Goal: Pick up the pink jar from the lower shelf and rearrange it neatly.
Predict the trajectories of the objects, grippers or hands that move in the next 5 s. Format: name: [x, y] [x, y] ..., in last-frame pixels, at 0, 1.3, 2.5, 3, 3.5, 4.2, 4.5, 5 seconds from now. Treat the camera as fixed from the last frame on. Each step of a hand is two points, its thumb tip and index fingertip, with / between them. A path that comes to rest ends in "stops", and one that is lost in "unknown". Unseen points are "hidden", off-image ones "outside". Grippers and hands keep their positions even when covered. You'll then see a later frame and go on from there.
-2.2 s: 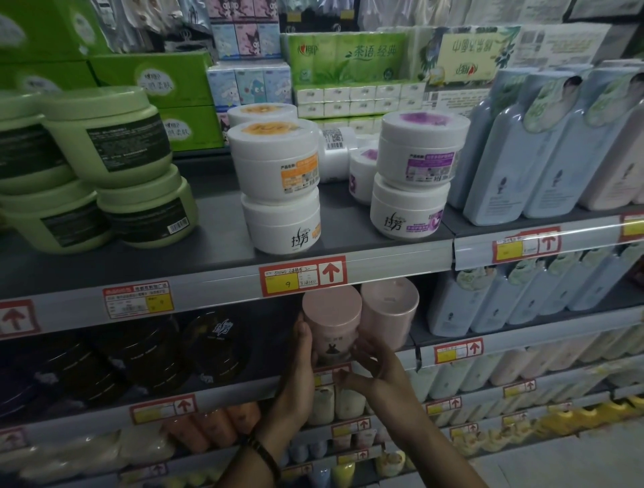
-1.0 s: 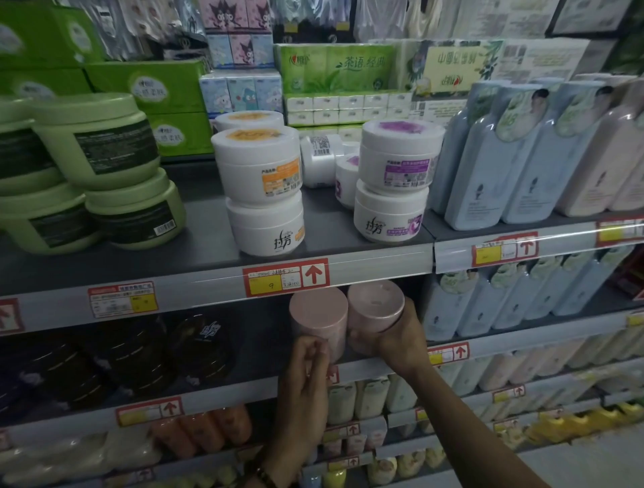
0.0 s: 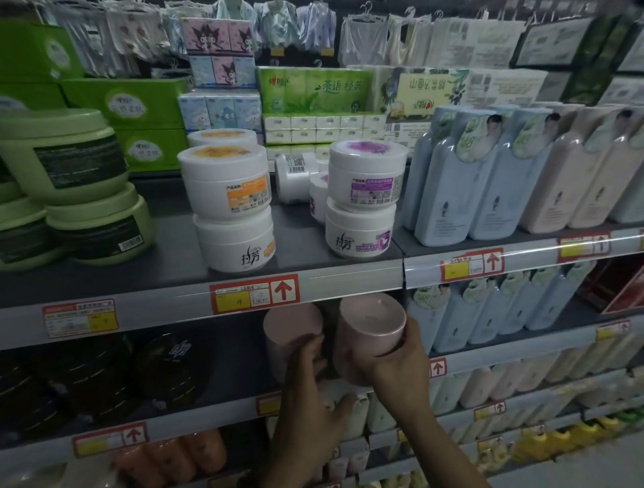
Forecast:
pink jar with rabbit print: [369, 337] [384, 361] [385, 351] [365, 331] [355, 330] stops
left hand: [354, 394]/[329, 337] [418, 409]/[352, 334] [381, 343]/[362, 338] [350, 360]/[353, 350] [336, 380]/[340, 347] [356, 375]/[332, 331] [336, 362]/[341, 346] [336, 363]/[332, 340]
right hand: [350, 354]/[389, 309] [380, 397]/[410, 341] [356, 375]/[401, 333] [344, 356]/[381, 312] [349, 352]/[372, 306] [339, 358]/[370, 311] [322, 355]/[372, 316] [327, 353]/[370, 319]

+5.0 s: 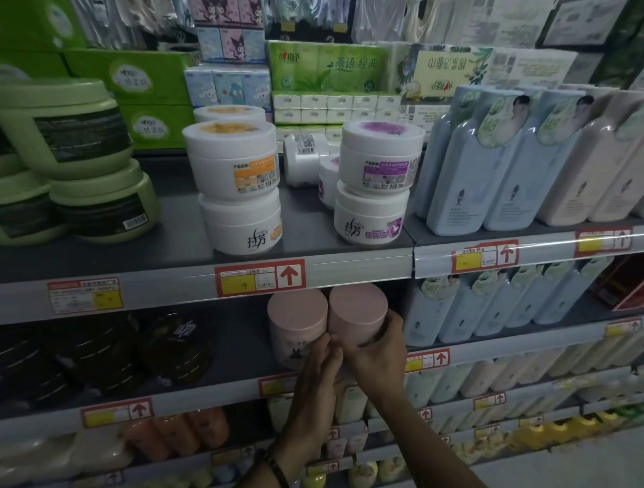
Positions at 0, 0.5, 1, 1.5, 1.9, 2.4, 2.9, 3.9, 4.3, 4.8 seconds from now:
left hand: [340, 350]/[336, 327] [343, 343]/[335, 321] [334, 345]/[338, 333] [342, 360]/[339, 351] [343, 374]/[340, 357] [332, 373]/[331, 358] [323, 372]/[323, 356] [308, 359]/[275, 312] [302, 354]/[280, 302] [299, 356]/[279, 304]
right hand: [331, 339]/[375, 307] [344, 337]/[375, 297] [328, 338]/[378, 304] [336, 342]/[377, 304] [345, 341]/[371, 299] [337, 344]/[376, 301] [328, 340]/[377, 306] [344, 345]/[372, 303] [349, 346]/[369, 301] [336, 353]/[367, 304]

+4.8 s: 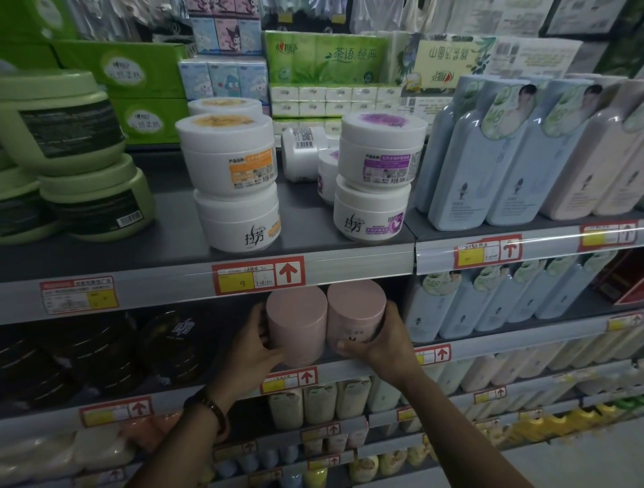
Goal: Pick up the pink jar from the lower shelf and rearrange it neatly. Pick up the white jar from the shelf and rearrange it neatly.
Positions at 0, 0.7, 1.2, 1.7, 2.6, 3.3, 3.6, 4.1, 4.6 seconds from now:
left hand: [299, 353]/[279, 301] [301, 353]/[279, 304] [306, 353]/[274, 310] [349, 324]/[350, 298] [351, 236]/[357, 161] [352, 237]/[383, 170] [353, 205]/[343, 132] [353, 192]/[353, 120] [350, 198]/[345, 120]
right hand: [337, 350]/[368, 300] [349, 347]/[367, 296] [359, 332]/[383, 286] [406, 309]/[412, 285] [414, 250]/[416, 185] [411, 252]/[402, 189] [422, 215]/[431, 157] [408, 201]/[427, 128] [428, 223]/[423, 142]

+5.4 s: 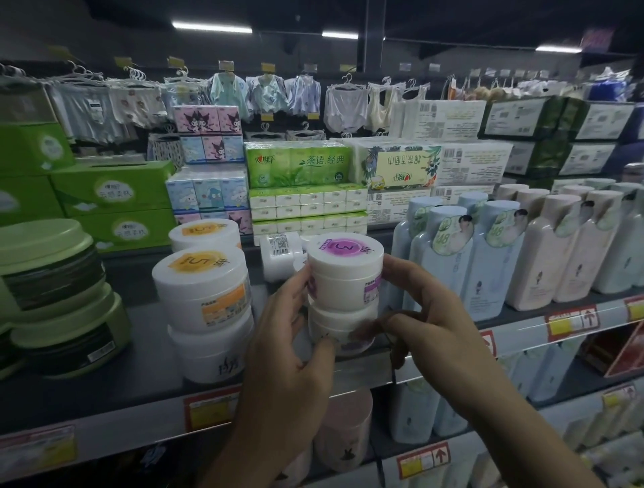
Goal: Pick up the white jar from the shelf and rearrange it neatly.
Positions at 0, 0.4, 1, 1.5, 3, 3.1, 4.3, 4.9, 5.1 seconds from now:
left hand: [331, 333]/[314, 260] [289, 246]/[304, 233] [272, 262]/[310, 246] [279, 280]/[312, 254] [284, 285]/[309, 258] [288, 288]/[311, 259] [307, 295]/[314, 261] [305, 226]/[319, 216] [307, 197]/[311, 190]
right hand: [390, 324]/[374, 259] [394, 332]/[389, 267] [393, 353]/[371, 275] [396, 348]/[372, 265] [392, 356]/[373, 276] [391, 356]/[374, 276] [390, 334]/[390, 263] [397, 214]/[383, 205] [379, 198]/[370, 199]

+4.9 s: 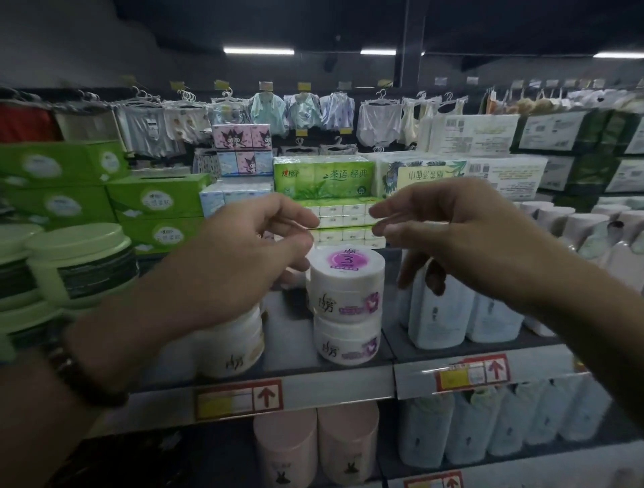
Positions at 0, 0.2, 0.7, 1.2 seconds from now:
left hand: [303, 237]/[316, 228] [308, 209]/[312, 203] [298, 212]/[299, 206] [300, 228]/[310, 222]
right hand: [391, 228]/[379, 219] [376, 212]/[369, 213] [349, 205]/[344, 210] [343, 219]/[349, 228]

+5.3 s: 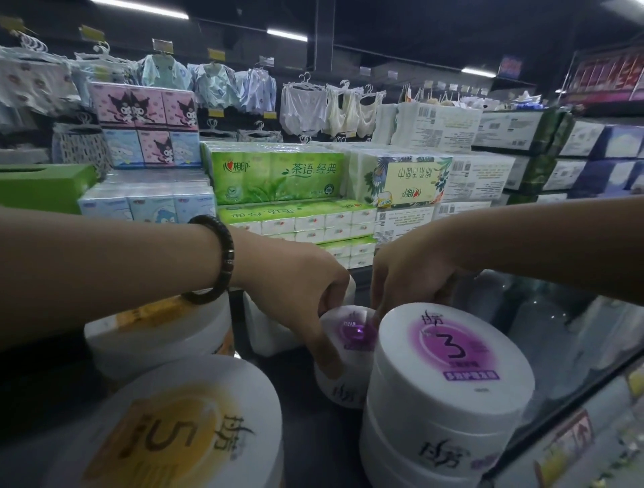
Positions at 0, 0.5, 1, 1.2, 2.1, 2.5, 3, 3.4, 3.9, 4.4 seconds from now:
white jar with barcode label: [276, 324] [276, 324] [276, 324] [276, 324] [276, 324] [284, 319] [282, 320] [280, 317] [279, 282] [326, 263]

